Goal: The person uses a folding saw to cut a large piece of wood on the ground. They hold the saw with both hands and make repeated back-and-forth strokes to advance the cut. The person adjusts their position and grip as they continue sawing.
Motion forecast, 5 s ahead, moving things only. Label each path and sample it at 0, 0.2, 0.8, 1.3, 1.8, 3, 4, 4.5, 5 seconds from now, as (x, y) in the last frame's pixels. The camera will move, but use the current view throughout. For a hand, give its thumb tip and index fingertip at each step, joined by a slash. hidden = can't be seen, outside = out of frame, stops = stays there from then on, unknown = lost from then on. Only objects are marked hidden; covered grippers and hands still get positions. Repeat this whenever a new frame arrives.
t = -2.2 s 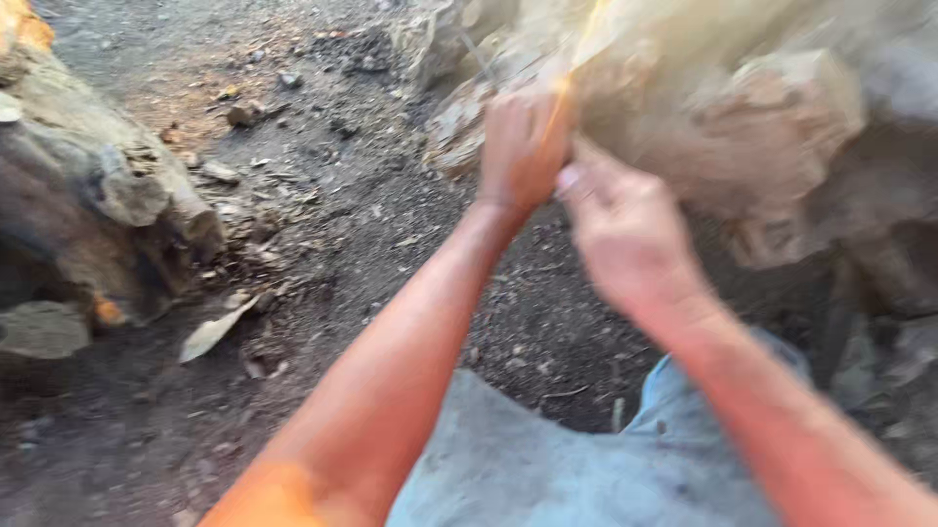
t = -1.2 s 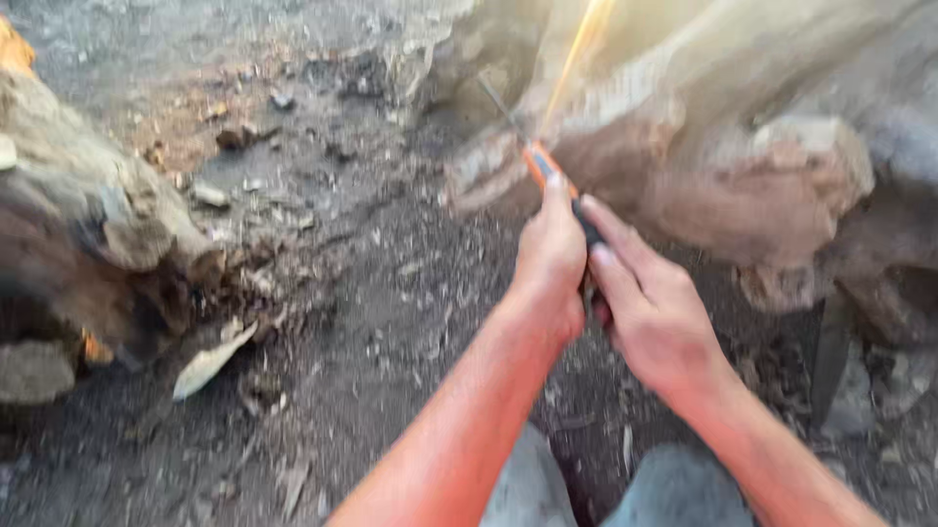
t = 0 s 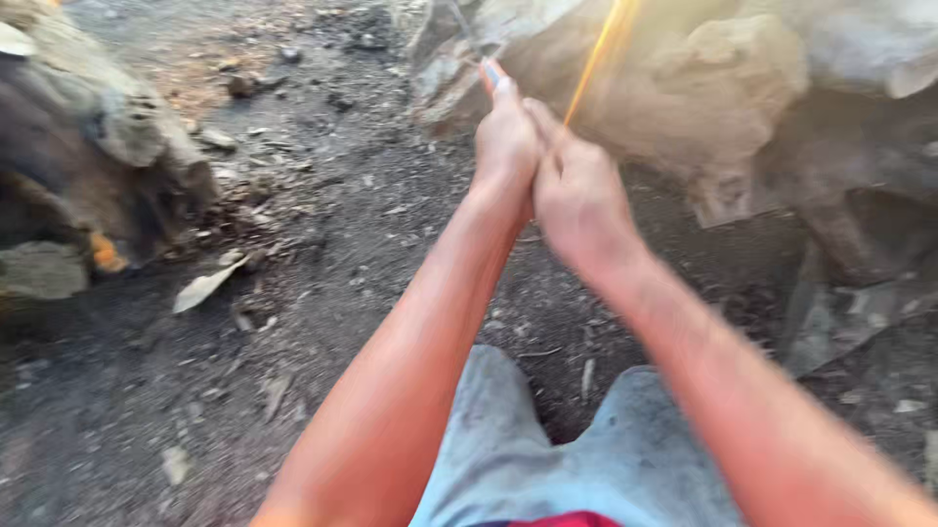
orange-handled folding saw: (494, 76) (532, 156) (490, 69) (493, 75) (508, 110) (483, 53) (490, 131) (515, 122) (496, 78)
left hand: (499, 85)/(553, 129) (537, 146)/(574, 187) (503, 84)/(556, 126) (505, 94)/(555, 136) (517, 116)/(565, 165) (497, 58)/(549, 93) (490, 108)/(535, 145) (523, 118)/(553, 161) (511, 83)/(552, 126)
right hand: (545, 159)/(532, 111) (576, 236)/(569, 184) (542, 156)/(531, 112) (546, 160)/(533, 117) (562, 206)/(550, 155) (526, 106)/(506, 71) (517, 188)/(508, 139) (548, 194)/(543, 141) (540, 157)/(529, 113)

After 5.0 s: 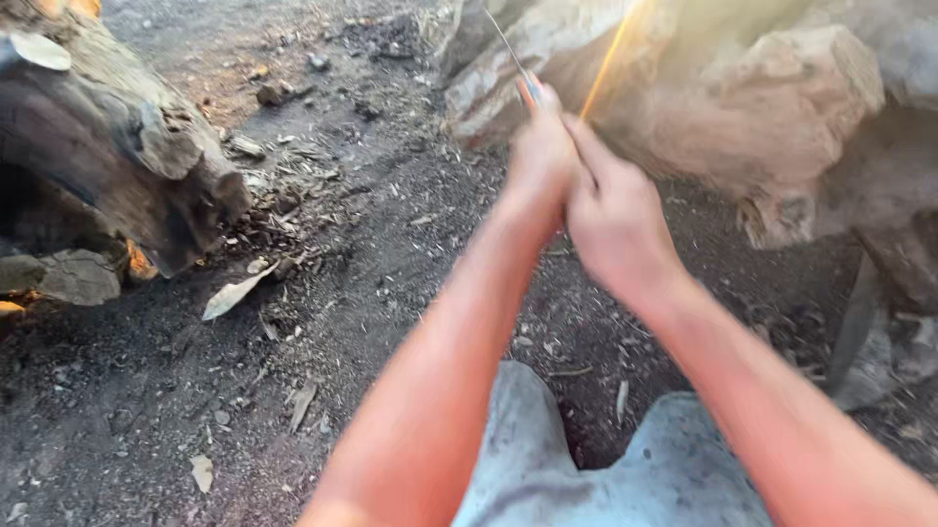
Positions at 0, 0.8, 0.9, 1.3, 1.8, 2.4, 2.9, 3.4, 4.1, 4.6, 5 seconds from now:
orange-handled folding saw: (531, 92) (545, 100) (557, 75) (554, 102) (482, 71) (498, 79) (558, 126) (554, 106) (560, 118) (563, 118) (534, 55)
left hand: (545, 95)/(587, 139) (568, 54)/(572, 89) (563, 34)/(559, 45) (547, 38)/(570, 79) (508, 51)/(520, 78) (510, 47)/(525, 93) (543, 68)/(561, 125) (563, 76)/(567, 78) (554, 47)/(573, 116) (555, 52)/(581, 96) outside/(547, 57)
right hand: (580, 178)/(568, 131) (599, 154)/(597, 103) (587, 134)/(576, 97) (602, 146)/(586, 119) (520, 112)/(521, 82) (532, 141)/(527, 104) (597, 175)/(600, 127) (603, 161)/(594, 124) (604, 155)/(591, 114) (601, 161)/(592, 122) (561, 90)/(546, 56)

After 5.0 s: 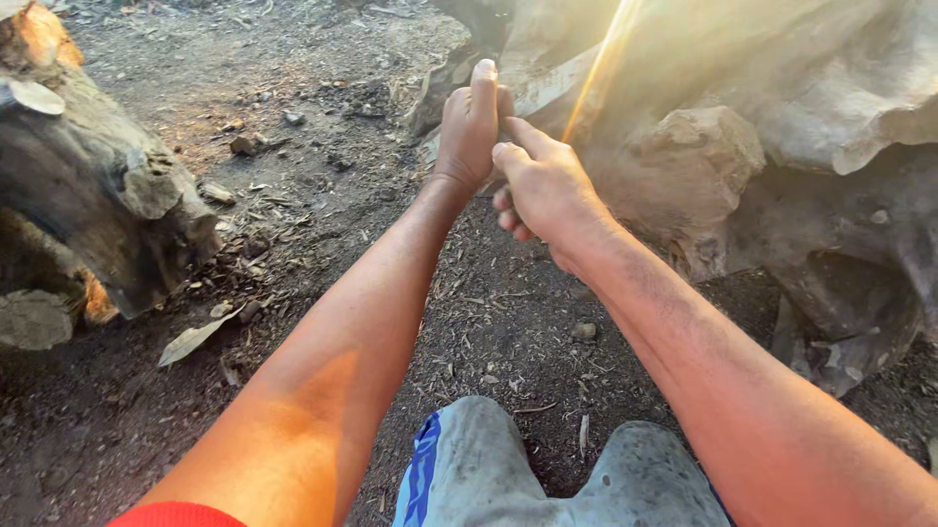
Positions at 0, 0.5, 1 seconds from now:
orange-handled folding saw: (487, 117) (478, 122) (502, 171)
left hand: (486, 59)/(498, 120) (486, 118)/(530, 139) (513, 175)/(552, 212)
right hand: (508, 144)/(496, 118) (503, 149)/(494, 119) (553, 253)/(542, 208)

